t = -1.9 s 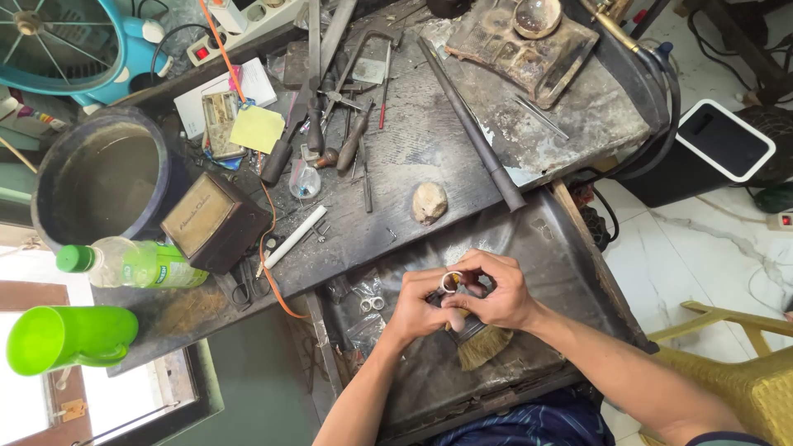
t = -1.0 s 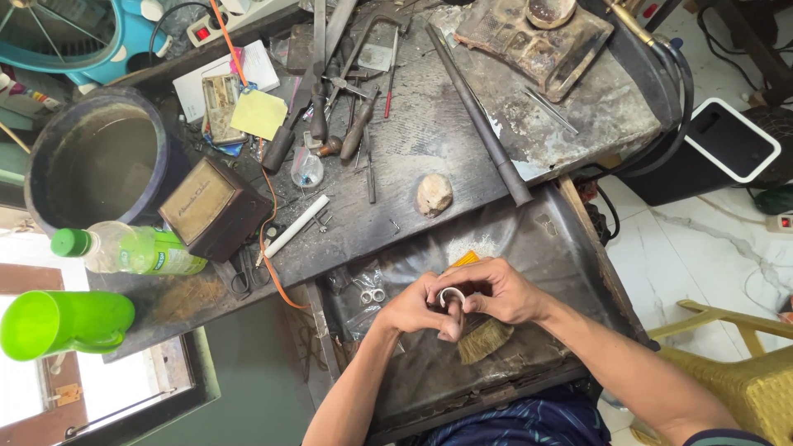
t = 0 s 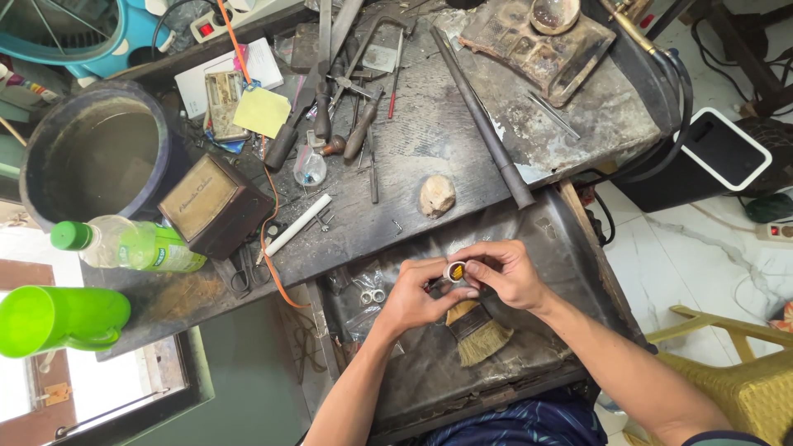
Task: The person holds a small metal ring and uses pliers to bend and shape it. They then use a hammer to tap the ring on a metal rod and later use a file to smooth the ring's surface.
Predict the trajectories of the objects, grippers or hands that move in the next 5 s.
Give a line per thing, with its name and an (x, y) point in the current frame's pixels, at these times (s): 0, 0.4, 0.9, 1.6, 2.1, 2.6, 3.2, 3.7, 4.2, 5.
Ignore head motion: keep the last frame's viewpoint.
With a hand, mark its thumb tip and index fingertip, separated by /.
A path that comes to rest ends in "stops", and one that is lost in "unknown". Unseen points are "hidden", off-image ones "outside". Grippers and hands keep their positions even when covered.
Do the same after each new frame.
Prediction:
small silver ring: (456, 271) (433, 258) (393, 243) (428, 254) (447, 263) (424, 262) (427, 264) (440, 276) stops
small dark pliers: (436, 286) (422, 279) (393, 263) (412, 275) (424, 280) (406, 278) (411, 281) hidden hidden hidden
file with brown wooden handle: (364, 121) (364, 121) (364, 121) hidden hidden (356, 153) (380, 123) stops
left hand: (483, 292)/(449, 295) (460, 306)/(436, 300) (387, 287)/(410, 293) (457, 290)/(432, 288) (464, 288)/(436, 288) (454, 277)/(425, 282) (454, 276)/(424, 282) (458, 274)/(439, 292) (460, 267)/(444, 293) (447, 275)/(442, 289)
right hand: (465, 263)/(452, 258) (455, 234)/(450, 224) (362, 124)/(353, 120) (364, 117)/(369, 111) (354, 130)/(364, 124) (354, 150)/(357, 140) (426, 287)/(424, 247) (425, 286)/(443, 266) (426, 282)/(449, 275) (424, 289)/(444, 276)

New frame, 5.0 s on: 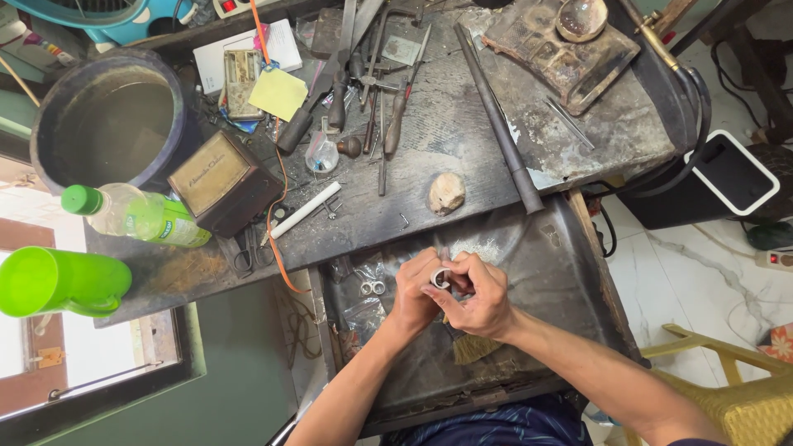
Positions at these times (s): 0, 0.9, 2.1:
small silver ring: (441, 278) (453, 273) (452, 261)
left hand: (451, 274)/(444, 287) (470, 273)/(462, 281) (469, 280)/(455, 283)
right hand: (426, 285)/(447, 274) (447, 281)/(451, 261) (451, 267)/(441, 251)

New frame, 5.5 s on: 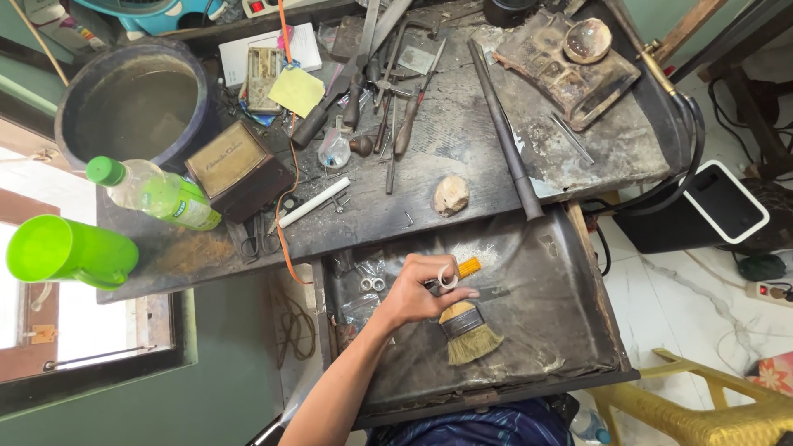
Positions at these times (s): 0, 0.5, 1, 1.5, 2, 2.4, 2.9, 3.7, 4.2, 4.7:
small silver ring: (447, 278) (443, 267) (428, 237) (412, 216) (413, 222) (422, 237) (430, 262) (437, 287) (437, 268) (442, 264)
small dark pliers: (432, 285) (427, 277) (407, 252) (391, 226) (392, 219) (403, 233) (413, 257) (419, 283) (419, 264) (424, 263)
red and black pliers: hidden hidden (698, 281) (487, 251) (469, 225) (481, 230) (487, 261) (489, 296) (483, 292) (489, 274)
left hand: (476, 293)/(438, 296) (474, 286)/(435, 290) (453, 258)/(434, 270) (417, 228)/(418, 237) (420, 250)/(397, 239) (425, 265)/(422, 257) (430, 275)/(417, 276) (434, 297)/(433, 299) (440, 274)/(423, 276) (447, 275)/(432, 276)

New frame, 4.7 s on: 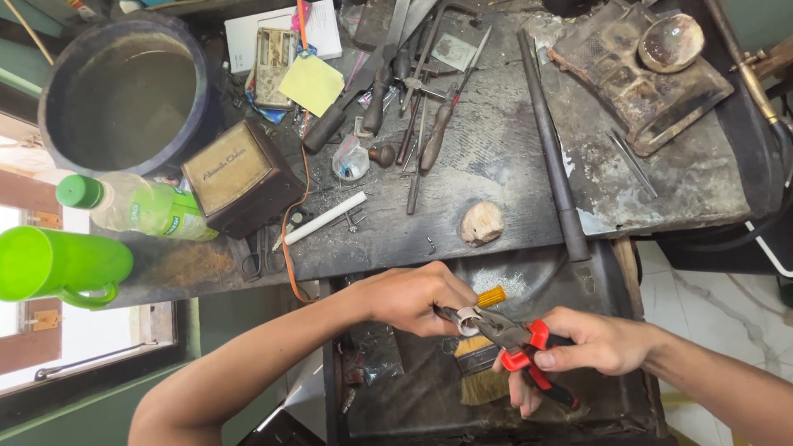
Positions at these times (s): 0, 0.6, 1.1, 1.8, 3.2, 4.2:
small silver ring: (468, 321) (462, 313) (464, 311) (468, 318) (446, 314) (446, 308)
red and black pliers: (525, 347) (532, 347) (533, 346) (537, 353) (529, 321) (485, 356)
left hand: (473, 333)/(454, 329) (479, 326)/(448, 324) (477, 325)/(458, 330) (480, 332)/(456, 330) (469, 291)/(440, 312) (464, 290)/(454, 314)
right hand: (536, 363)/(508, 381) (543, 364)/(521, 384) (545, 360)/(509, 375) (546, 369)/(529, 394) (526, 341)/(515, 361) (479, 371)/(472, 321)

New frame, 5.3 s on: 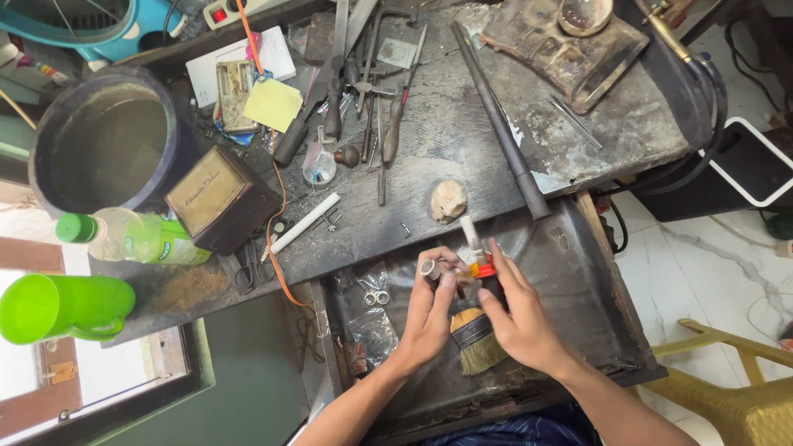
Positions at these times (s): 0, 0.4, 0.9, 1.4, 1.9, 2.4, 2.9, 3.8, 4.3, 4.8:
small silver ring: (429, 268) (425, 264) (440, 263) (449, 276) (440, 271) (447, 267) (458, 235) (458, 240) (453, 251) (444, 249)
small dark pliers: hidden hidden hidden (471, 289) (474, 300) (462, 255) (479, 222) (483, 239) (484, 246) (474, 248)
red and black pliers: (481, 265) (461, 262) (432, 261) (438, 257) (417, 256) (415, 262) (437, 294) (454, 303) (451, 312) (433, 312)
left hand: (450, 274)/(455, 268) (446, 277)/(451, 299) (449, 275)/(463, 276) (461, 282)/(460, 278) (446, 278)/(455, 269) (447, 275)/(447, 255) (452, 284)/(456, 263) (465, 291)/(481, 283) (457, 294)/(483, 282) (439, 278)/(461, 293)
right hand: (480, 290)/(488, 241) (450, 297)/(443, 260) (452, 292)/(462, 291) (463, 302)/(480, 310) (468, 304)/(491, 317) (454, 269)/(460, 240) (463, 235)/(454, 223) (466, 247)/(462, 234) (462, 255)/(464, 248) (454, 267)/(448, 241)

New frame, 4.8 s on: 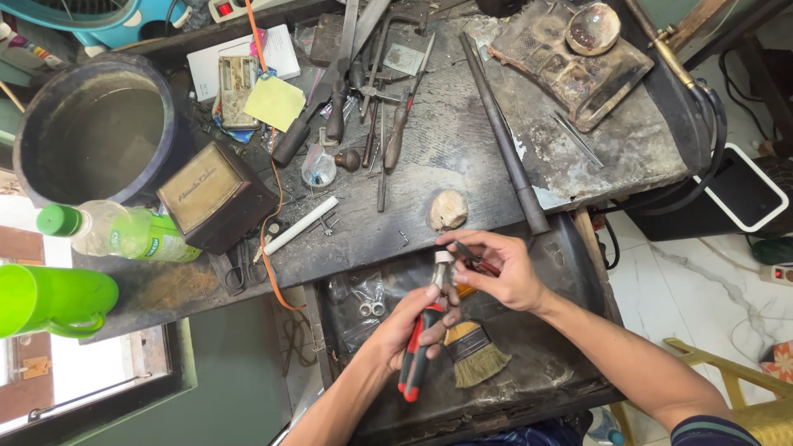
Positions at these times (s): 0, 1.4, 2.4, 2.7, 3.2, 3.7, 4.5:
small silver ring: (444, 258) (461, 261) (458, 259) (447, 254) (466, 295) (465, 263) (470, 247)
small dark pliers: (475, 259) (481, 257) (478, 257) (489, 248) (515, 277) (502, 268) (499, 246)
red and black pliers: (429, 321) (429, 306) (436, 298) (425, 305) (424, 321) (402, 276) (418, 269)
left hand: (437, 286)/(458, 303) (441, 320)/(453, 274) (436, 304)/(436, 261) (448, 308)/(458, 296) (438, 316)/(445, 292) (381, 284)/(401, 262) (403, 286)/(409, 268)
right hand: (453, 276)/(449, 250) (456, 280)/(451, 254) (450, 274)/(453, 247) (474, 252)/(458, 242) (503, 284)/(483, 270) (526, 260)/(495, 250) (499, 264)/(509, 255)

